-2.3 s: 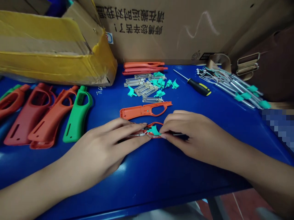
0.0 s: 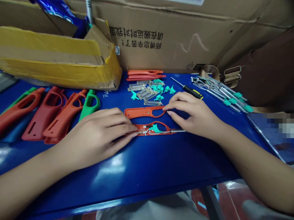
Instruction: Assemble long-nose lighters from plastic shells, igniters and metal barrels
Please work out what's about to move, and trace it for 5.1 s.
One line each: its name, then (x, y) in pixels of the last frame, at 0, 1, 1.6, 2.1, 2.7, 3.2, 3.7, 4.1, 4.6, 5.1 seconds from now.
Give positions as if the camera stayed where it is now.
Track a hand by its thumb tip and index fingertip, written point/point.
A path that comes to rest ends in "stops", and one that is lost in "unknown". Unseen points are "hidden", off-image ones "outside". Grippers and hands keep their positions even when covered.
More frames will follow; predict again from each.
orange lighter cover shell: (146, 112) (146, 112) (146, 112) (146, 112) (146, 112) (148, 112) (152, 111) (143, 108) (136, 105) (137, 109)
left hand: (135, 134)/(141, 131) (131, 140)/(136, 129) (140, 134)/(142, 128) (137, 132)/(141, 129) (137, 134)/(140, 127) (136, 134)/(140, 128) (136, 130)/(137, 112) (125, 117)/(132, 115) (125, 113)/(132, 114) (126, 119)/(135, 113)
right hand: (171, 112)/(164, 112) (159, 136)/(153, 129) (160, 137)/(152, 128) (161, 136)/(152, 128) (159, 133)/(152, 127) (164, 118)/(164, 119) (170, 106)/(171, 108) (168, 111)/(164, 99) (160, 148)/(150, 137) (160, 145)/(149, 133)

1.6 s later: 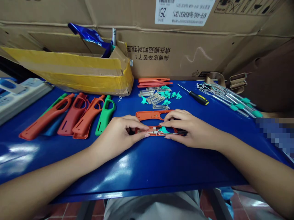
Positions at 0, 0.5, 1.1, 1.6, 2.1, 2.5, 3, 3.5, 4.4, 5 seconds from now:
orange lighter cover shell: (153, 115) (153, 115) (153, 115) (156, 115) (160, 113) (152, 111) (146, 108) (147, 112) (161, 135) (157, 128)
orange lighter body with igniter and barrel: (157, 131) (158, 131) (157, 131) (159, 130) (160, 129) (160, 129) (156, 129) (156, 129) (167, 128) (159, 132)
left hand: (150, 133)/(152, 129) (148, 132)/(151, 130) (147, 133)/(150, 127) (147, 134)/(150, 128) (147, 129)/(149, 113) (139, 117)/(144, 117) (138, 115)/(143, 116) (139, 120)/(146, 115) (143, 132)/(158, 126) (147, 133)/(150, 125)
right hand: (167, 137)/(160, 129) (169, 136)/(160, 129) (167, 133)/(160, 128) (171, 120)/(171, 122) (177, 109)/(177, 111) (175, 113)/(172, 103) (168, 146)/(159, 136) (168, 144)/(158, 133) (170, 143)/(166, 130) (164, 134)/(162, 125)

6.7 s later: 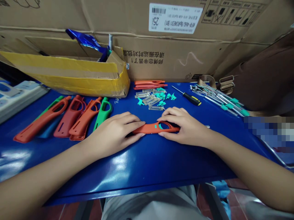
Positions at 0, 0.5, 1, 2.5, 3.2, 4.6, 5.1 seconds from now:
orange lighter cover shell: (154, 128) (154, 129) (154, 128) (160, 115) stops
left hand: (143, 133)/(145, 127) (143, 134)/(145, 127) (144, 134)/(146, 127) (140, 133)/(148, 121) (140, 135)/(156, 130) (140, 135)/(157, 130) (139, 135)/(158, 129)
right hand: (161, 133)/(158, 124) (161, 134)/(157, 124) (160, 134)/(155, 123) (167, 119)/(163, 118) (162, 135)/(157, 134) (164, 133)/(161, 137) (171, 129)/(166, 133)

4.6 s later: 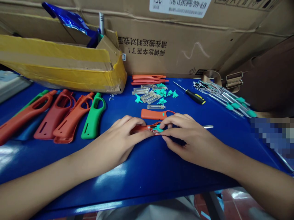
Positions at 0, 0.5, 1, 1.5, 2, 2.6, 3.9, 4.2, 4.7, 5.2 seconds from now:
left hand: (136, 137)/(156, 132) (135, 137)/(157, 131) (135, 138)/(157, 131) (132, 139)/(157, 131) (132, 139)/(155, 134) (133, 141)/(153, 134) (131, 143)/(158, 135) (129, 145)/(158, 135) stops
right hand: (164, 136)/(161, 140) (172, 132)/(167, 136) (170, 134)/(166, 140) (171, 133)/(165, 139) (170, 135)/(164, 141) (168, 139)/(161, 137) (167, 140)/(164, 145) (167, 139)/(170, 148) stops

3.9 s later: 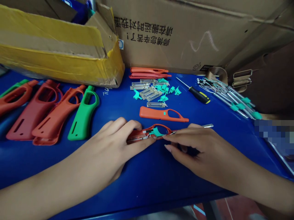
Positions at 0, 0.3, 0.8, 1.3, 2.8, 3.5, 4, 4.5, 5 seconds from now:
right hand: (169, 144)/(165, 149) (169, 143)/(172, 153) (170, 144)/(174, 155) (170, 145)/(172, 154) (169, 144)/(171, 155) (169, 144)/(170, 154) (169, 145)/(171, 155) (169, 145)/(177, 157) (169, 145)/(175, 159)

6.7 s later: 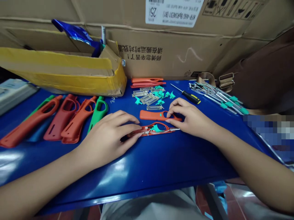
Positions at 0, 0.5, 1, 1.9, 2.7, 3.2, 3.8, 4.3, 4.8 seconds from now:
orange lighter cover shell: (158, 116) (155, 113) (140, 101) (141, 102) (154, 126) (150, 125) (148, 126) (150, 126) (149, 124)
orange lighter body with igniter and barrel: (153, 130) (152, 130) (150, 129) (147, 128) (155, 130) (151, 130) (149, 130) (152, 129) (150, 127)
left hand: (140, 133)/(143, 131) (141, 129)/(140, 115) (134, 116)/(131, 118) (135, 118)/(135, 123) (148, 134)/(149, 121) (141, 131)/(145, 121) (140, 133)/(142, 126) (140, 133)/(143, 124) (137, 129)/(142, 122)
right hand: (169, 120)/(169, 119) (165, 119)/(168, 119) (165, 124)/(167, 97) (160, 138)/(148, 131) (156, 136)/(153, 120) (157, 131)/(154, 120) (157, 131)/(150, 121) (158, 131)/(151, 120) (162, 131)/(157, 124)

